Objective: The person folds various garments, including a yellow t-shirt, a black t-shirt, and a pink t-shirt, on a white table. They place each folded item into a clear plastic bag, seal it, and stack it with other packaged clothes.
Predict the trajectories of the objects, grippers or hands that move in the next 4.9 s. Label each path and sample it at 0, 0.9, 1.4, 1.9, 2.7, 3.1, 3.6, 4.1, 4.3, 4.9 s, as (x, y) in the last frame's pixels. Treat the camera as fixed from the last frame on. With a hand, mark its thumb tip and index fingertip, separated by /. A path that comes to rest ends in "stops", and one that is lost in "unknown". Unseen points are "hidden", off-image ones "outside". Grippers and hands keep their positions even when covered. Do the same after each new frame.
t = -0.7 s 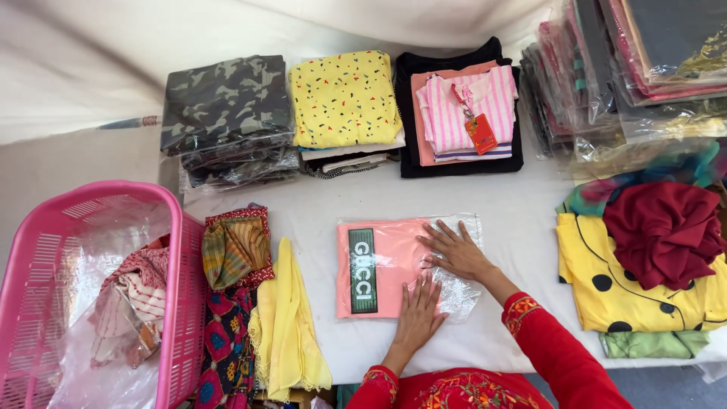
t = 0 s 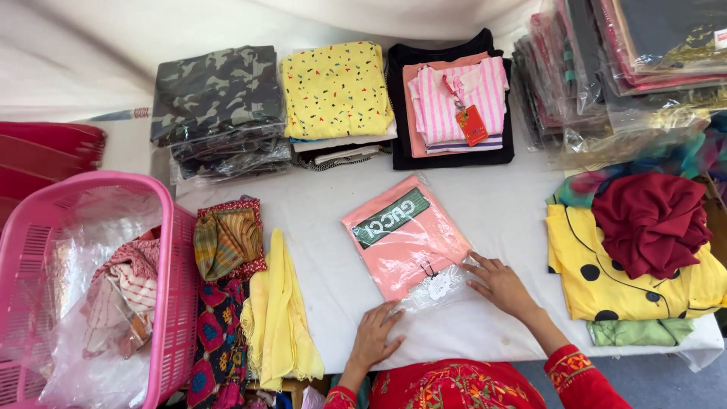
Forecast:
left hand: (400, 332)/(399, 306) (393, 314)/(380, 297) (393, 315)/(374, 295) (410, 309)/(405, 300) (424, 296)/(424, 290) (423, 300)/(424, 295) (423, 299)/(424, 293) (428, 311)/(424, 300) (423, 329)/(420, 314) (418, 348)/(419, 319)
right hand: (469, 282)/(464, 262) (469, 249)/(468, 254) (477, 256)/(473, 260) (473, 298)/(465, 288) (446, 318)/(430, 301) (430, 311)/(430, 294) (430, 309)/(431, 294) (450, 309)/(445, 289) (470, 321)/(466, 307) (482, 289)/(460, 266)

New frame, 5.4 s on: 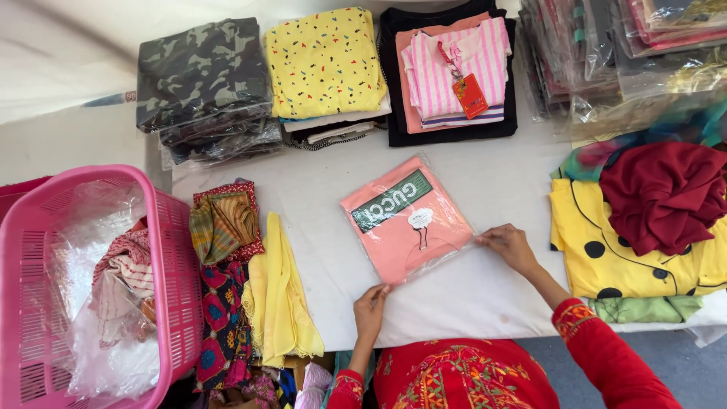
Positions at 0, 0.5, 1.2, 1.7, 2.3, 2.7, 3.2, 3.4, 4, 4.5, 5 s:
pink Gucci t-shirt in clear plastic bag: (407, 222) (406, 223) (432, 262) (485, 316) outside outside outside outside outside stops
left hand: (387, 289)/(388, 286) (387, 278)/(365, 270) (383, 288)/(384, 284) (418, 308)/(425, 288) outside outside outside outside (497, 229)/(483, 218) (426, 262)/(414, 245) (301, 308)/(280, 300)
right hand: (477, 242)/(477, 238) (464, 228)/(476, 233) (486, 277)/(477, 271) (560, 334)/(543, 317) outside outside outside outside outside (475, 224)/(495, 179) (423, 275)/(424, 227)

